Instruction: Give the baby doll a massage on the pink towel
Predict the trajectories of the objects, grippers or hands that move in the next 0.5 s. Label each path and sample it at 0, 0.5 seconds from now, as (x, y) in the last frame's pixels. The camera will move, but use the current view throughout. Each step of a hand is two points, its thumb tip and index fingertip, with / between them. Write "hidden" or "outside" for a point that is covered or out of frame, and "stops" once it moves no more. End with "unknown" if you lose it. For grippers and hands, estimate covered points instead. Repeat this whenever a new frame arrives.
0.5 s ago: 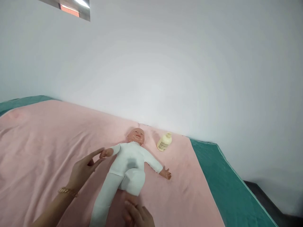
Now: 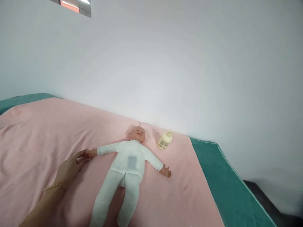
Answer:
left hand: (87, 157)/(86, 151) (98, 154)/(96, 149)

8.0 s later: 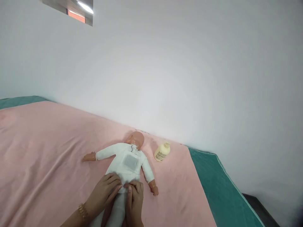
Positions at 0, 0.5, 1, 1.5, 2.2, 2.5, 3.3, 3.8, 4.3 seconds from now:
left hand: (120, 185)/(123, 187) (121, 181)/(124, 180) (121, 177)/(124, 179) (122, 175)/(125, 173) (127, 160)/(130, 159) (131, 158)/(130, 160) (128, 159)/(130, 155) (128, 158)/(131, 153) (111, 184)/(117, 184)
right hand: (131, 188)/(124, 188) (132, 184)/(125, 181) (133, 176)/(127, 176) (133, 174)/(127, 174) (141, 157)/(135, 162) (134, 157)/(130, 161) (133, 159)/(130, 156) (133, 158)/(131, 153) (128, 189)/(121, 188)

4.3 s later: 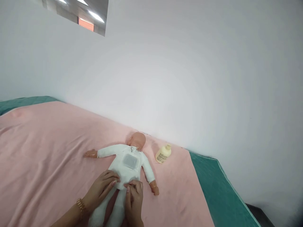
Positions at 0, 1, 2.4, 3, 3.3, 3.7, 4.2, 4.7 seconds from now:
left hand: (114, 181)/(120, 181) (121, 175)/(124, 176) (122, 171)/(126, 168) (130, 155)/(131, 156) (130, 156)/(131, 158) (131, 156)/(133, 155) (131, 158)/(133, 153) (126, 167)/(131, 163)
right hand: (130, 187)/(124, 186) (131, 176)/(126, 178) (132, 172)/(128, 170) (136, 156)/(132, 156) (133, 157)/(130, 158) (134, 158)/(131, 155) (133, 160)/(133, 152) (134, 172)/(131, 164)

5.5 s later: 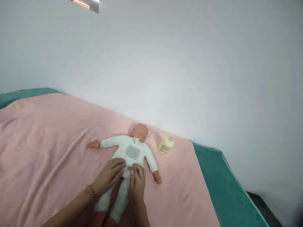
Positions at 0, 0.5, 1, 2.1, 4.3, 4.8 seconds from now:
left hand: (123, 170)/(127, 167) (122, 167)/(127, 163) (123, 165)/(126, 158) (132, 148)/(132, 148) (126, 166)/(130, 156) (125, 168)/(130, 157)
right hand: (133, 172)/(128, 168) (131, 169)/(130, 163) (132, 166)/(131, 161) (136, 149)/(133, 148) unknown

